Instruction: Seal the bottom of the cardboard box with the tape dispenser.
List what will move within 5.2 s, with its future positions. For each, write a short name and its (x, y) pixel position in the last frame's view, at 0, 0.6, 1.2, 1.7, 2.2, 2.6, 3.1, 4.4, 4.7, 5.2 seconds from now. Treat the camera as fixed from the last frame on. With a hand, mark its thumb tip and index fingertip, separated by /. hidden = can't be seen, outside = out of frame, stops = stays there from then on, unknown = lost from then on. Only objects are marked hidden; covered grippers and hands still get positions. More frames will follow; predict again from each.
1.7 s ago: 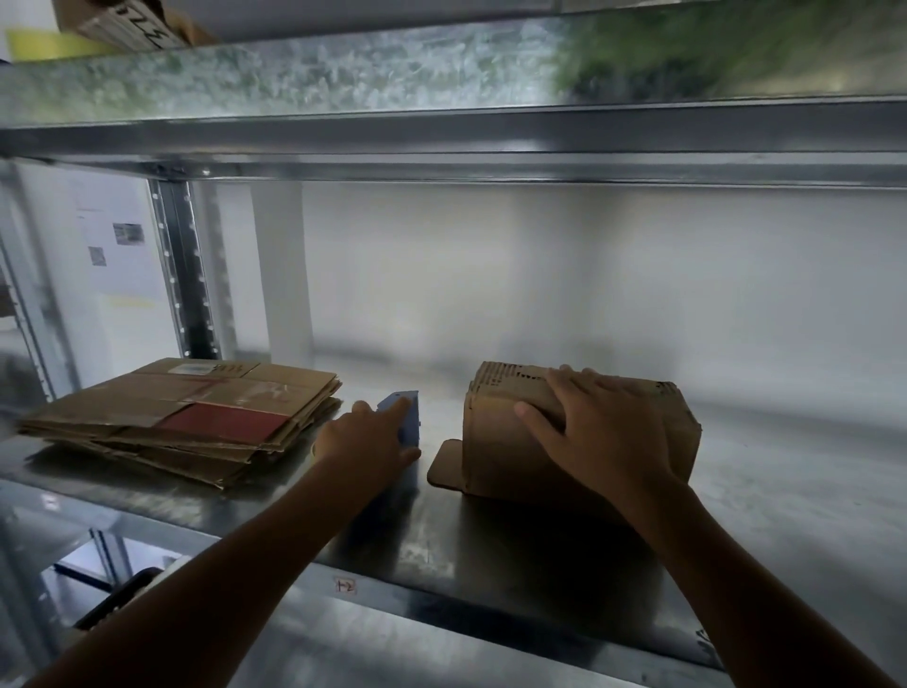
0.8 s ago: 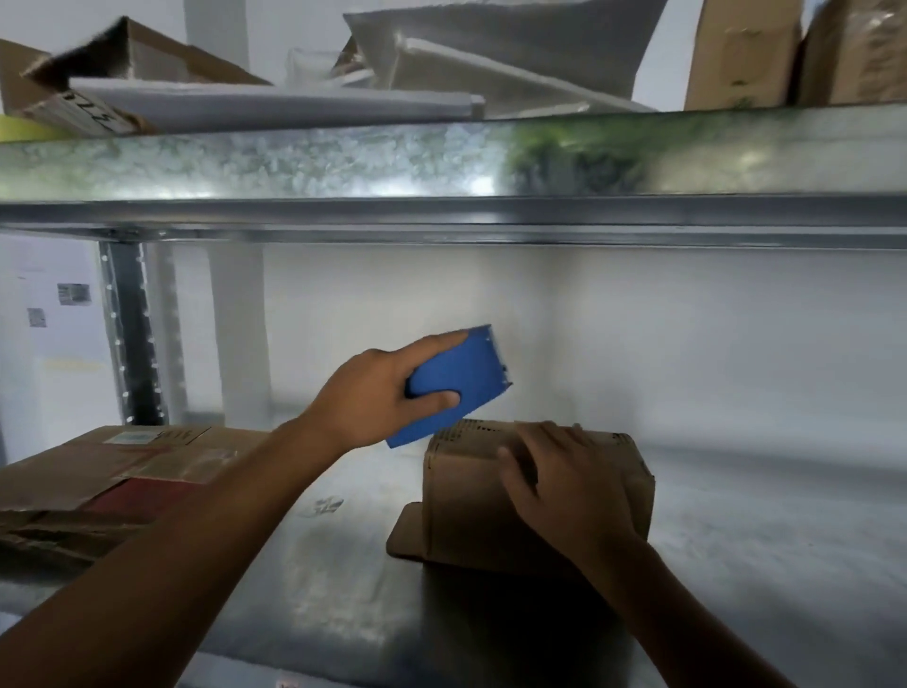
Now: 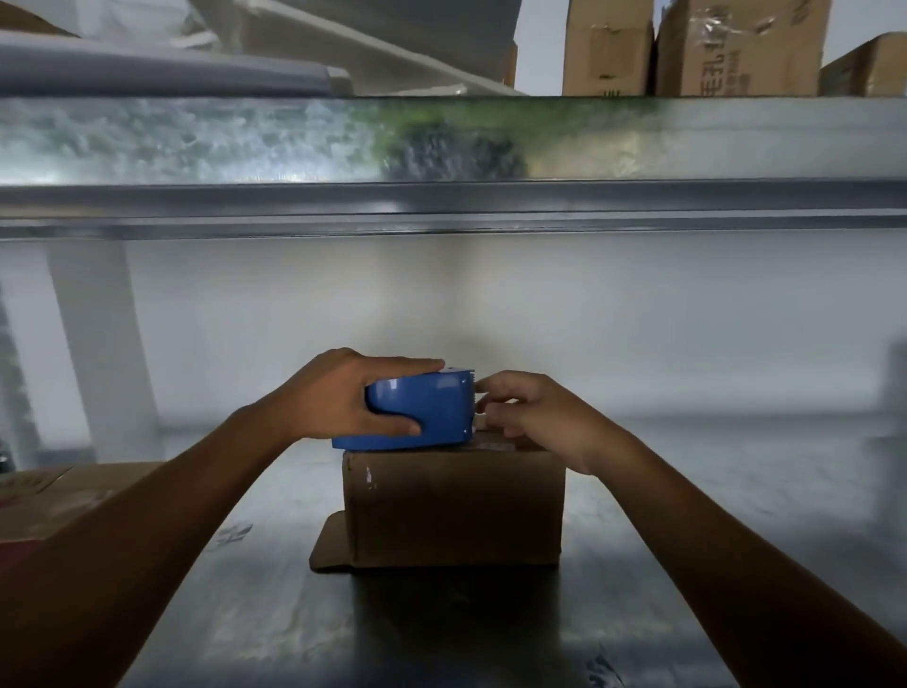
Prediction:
blue tape dispenser: (408, 410) (409, 411) (426, 415) stops
left hand: (416, 421)/(437, 356) (415, 419)/(433, 360) (434, 406)/(440, 361) (437, 399)/(437, 366) (437, 397)/(441, 366) (439, 405)/(439, 356) (436, 404)/(435, 355) (440, 407)/(437, 358) stops
right hand: (483, 407)/(467, 386) (481, 408)/(471, 409) (477, 404)/(462, 379) (473, 406)/(462, 389) (481, 405)/(475, 398) (486, 398)/(479, 401) (491, 393)/(484, 398) (549, 426)/(551, 442) (542, 422)/(545, 457) (548, 450)/(543, 439)

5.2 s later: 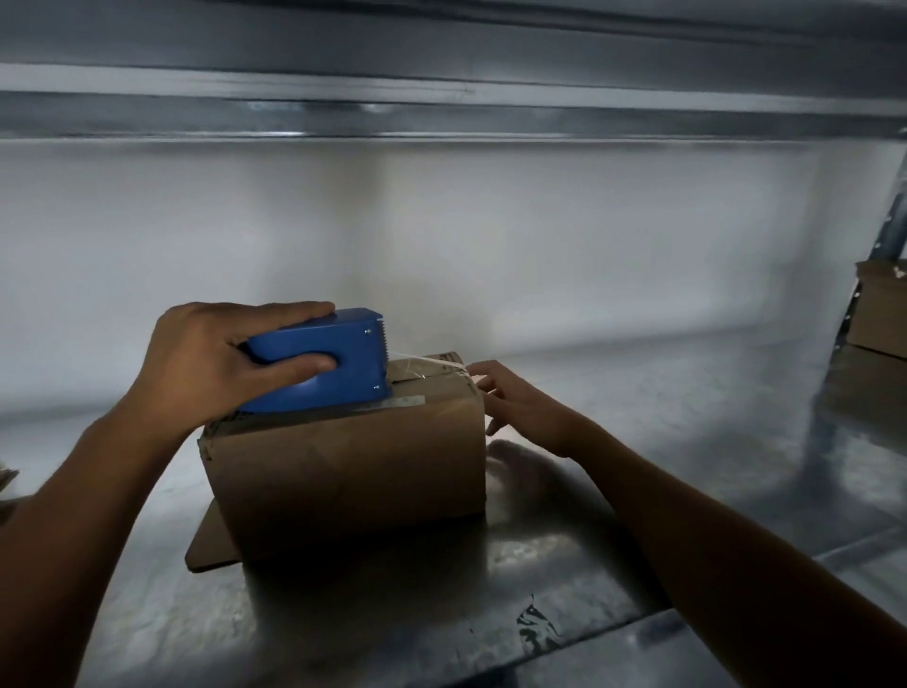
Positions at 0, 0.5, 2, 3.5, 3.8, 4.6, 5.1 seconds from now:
blue tape dispenser: (316, 363) (314, 358) (131, 371) (54, 423) (72, 453) (109, 397) (190, 368)
small brown cardboard box: (350, 462) (350, 462) (350, 462) (350, 462) (350, 462) (365, 448) (375, 439)
left hand: (321, 358)/(319, 297) (325, 349)/(332, 292) (171, 306)/(196, 321) (112, 339)/(135, 369) (148, 389)/(153, 402) (137, 341)/(125, 335) (175, 340)/(168, 308)
right hand: (467, 389)/(462, 378) (374, 408)/(391, 339) (353, 429)/(352, 381) (326, 438)/(305, 363) (277, 462)/(302, 391) (194, 447)/(276, 415) (328, 405)/(311, 379)

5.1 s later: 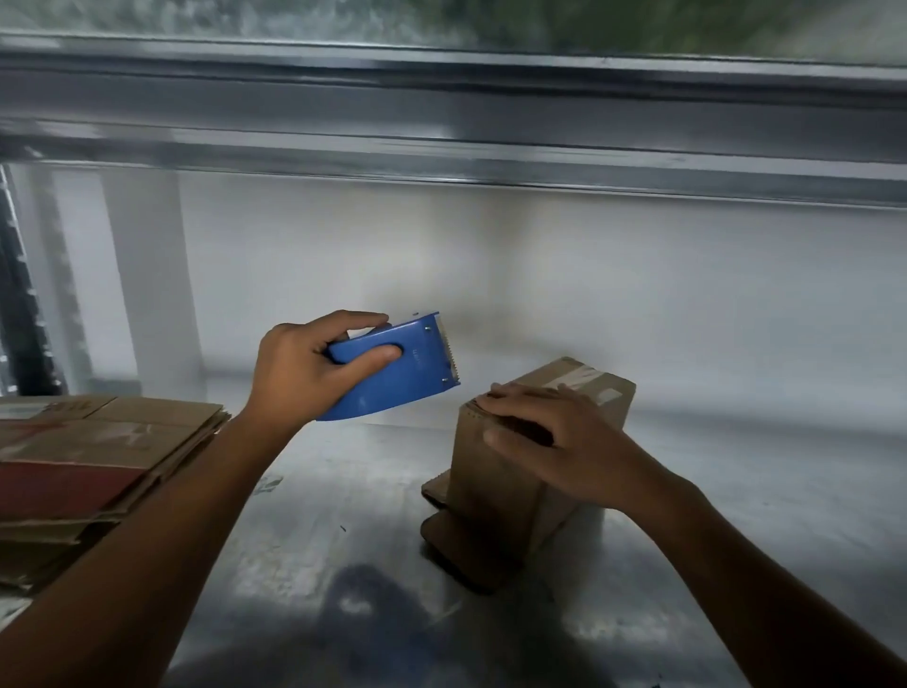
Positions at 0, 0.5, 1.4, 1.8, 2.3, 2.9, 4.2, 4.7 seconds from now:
blue tape dispenser: (388, 369) (423, 349) (437, 371) (432, 370) (420, 360) (380, 395) (379, 441) (373, 441)
small brown cardboard box: (536, 468) (535, 473) (509, 477) stops
left hand: (388, 345)/(381, 318) (424, 325)/(420, 294) (444, 352)/(449, 313) (442, 352)/(449, 317) (441, 346)/(442, 307) (413, 359)/(421, 361) (419, 401)/(418, 405) (406, 402)/(411, 405)
right hand: (492, 426)/(473, 398) (523, 431)/(516, 390) (535, 361)/(529, 333) (503, 363)/(499, 365) (553, 360)/(555, 362) (598, 422)/(611, 430) (598, 407)/(580, 378) (509, 433)/(494, 403)

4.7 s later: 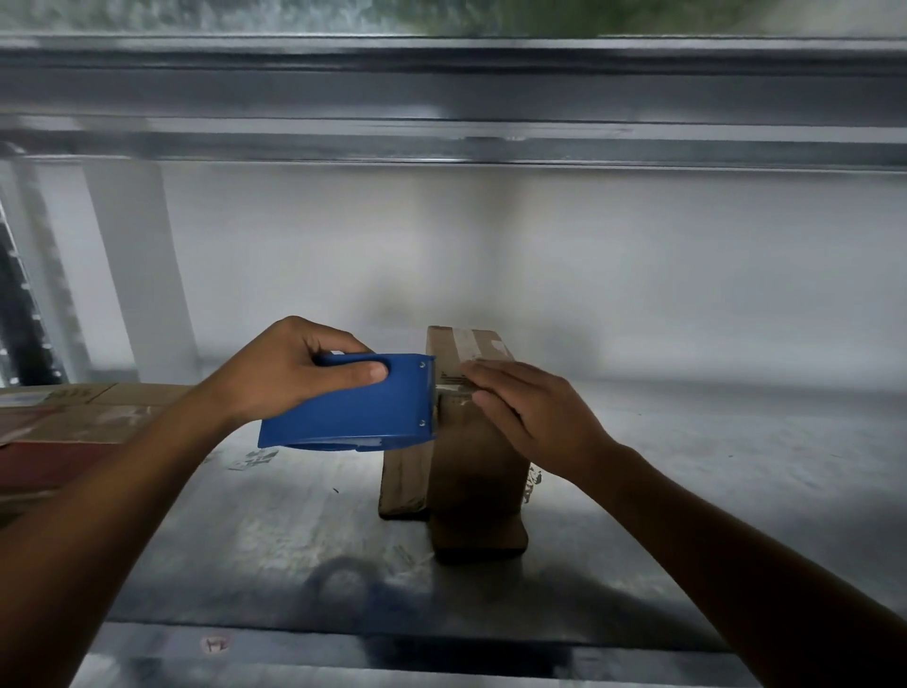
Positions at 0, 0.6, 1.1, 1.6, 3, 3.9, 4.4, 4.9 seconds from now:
blue tape dispenser: (351, 403) (297, 410) (336, 413) (339, 389) (364, 349) (360, 368) (367, 362) (371, 357)
small brown cardboard box: (475, 431) (475, 431) (475, 431) (468, 433) (519, 443) (447, 430) stops
left hand: (379, 365)/(386, 370) (330, 378)/(340, 368) (384, 386)/(343, 375) (372, 360)/(341, 352) (388, 308)/(359, 295) (376, 348)/(369, 309) (375, 342)/(374, 300) (378, 338)/(380, 296)
right hand: (478, 392)/(466, 368) (463, 400)/(443, 376) (429, 405)/(443, 408) (416, 402)/(413, 382) (478, 408)/(473, 362) (491, 396)/(469, 359) (454, 338)/(434, 352) (457, 323)/(448, 335)

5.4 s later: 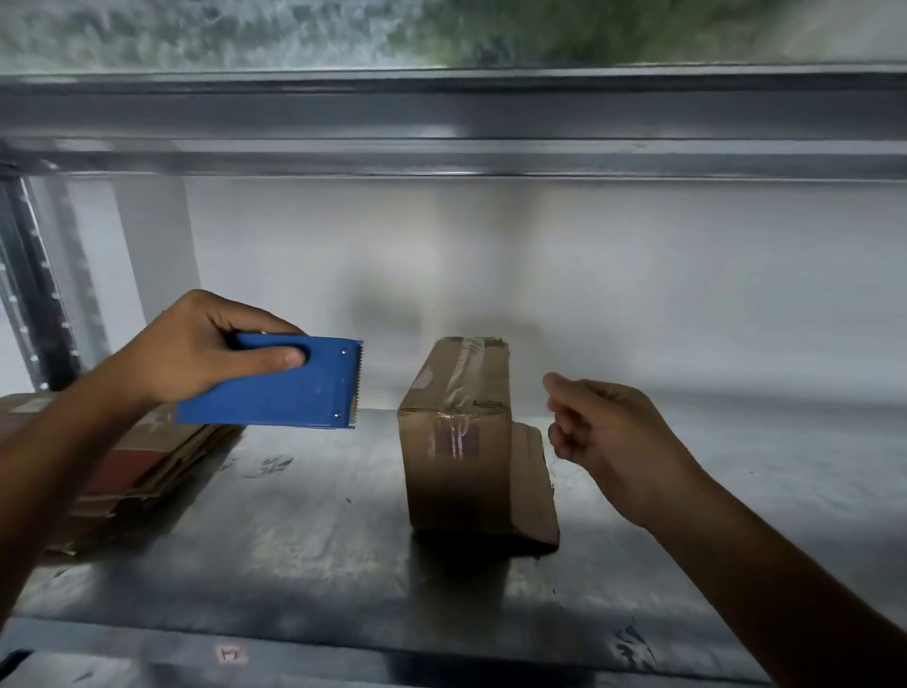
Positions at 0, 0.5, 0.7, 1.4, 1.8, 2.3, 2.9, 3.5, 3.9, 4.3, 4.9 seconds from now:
blue tape dispenser: (276, 383) (263, 411) (253, 414) (306, 442) (309, 446) (330, 440) (314, 416) (304, 410) (329, 429) (332, 432) (309, 466)
left hand: (289, 357)/(309, 339) (281, 378)/(299, 367) (273, 378)/(292, 365) (343, 407)/(346, 397) (346, 414)/(352, 400) (363, 408)/(371, 393) (356, 381)/(353, 373) (344, 382)/(300, 383) (361, 392)/(325, 387) (357, 395)/(316, 394) (322, 430)/(307, 414)
right hand: (544, 376)/(556, 412) (540, 394)/(551, 442) (537, 394)/(555, 443) (527, 411)/(535, 456) (518, 435)/(535, 450) (439, 381)/(452, 301) (439, 417)/(439, 385) (442, 408)/(414, 372) (425, 406)/(422, 407) (436, 408)/(429, 416) (451, 384)/(452, 378)

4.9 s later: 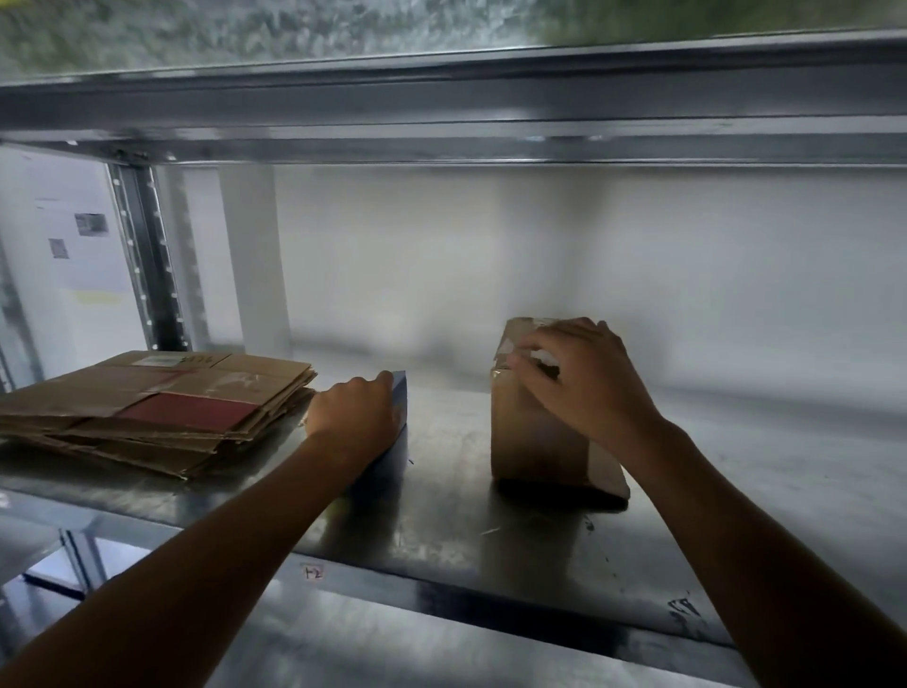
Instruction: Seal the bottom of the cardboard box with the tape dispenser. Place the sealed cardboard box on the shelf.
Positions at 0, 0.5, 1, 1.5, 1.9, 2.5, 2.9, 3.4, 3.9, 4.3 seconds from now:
blue tape dispenser: (383, 423) (361, 435) stops
small brown cardboard box: (541, 409) (541, 406) (539, 406) (510, 409) (576, 392) (579, 407) (574, 411) (522, 420) (508, 422) (526, 412)
left hand: (393, 394)/(380, 379) (508, 335)/(499, 321) (560, 361)/(506, 341) (457, 369)/(454, 351) (497, 362)/(516, 400) (561, 369)/(584, 283) (549, 391)/(509, 332) (512, 420)/(459, 419) (514, 408)/(479, 376) (493, 376)/(480, 349)
right hand: (518, 356)/(518, 351) (599, 352)/(570, 343) (582, 387)/(571, 367) (589, 379)/(577, 372) (631, 348)/(603, 342) (603, 415)/(570, 394) (585, 440)/(608, 364) (558, 431)/(583, 381) (554, 429)/(574, 384) (579, 404)/(625, 344)

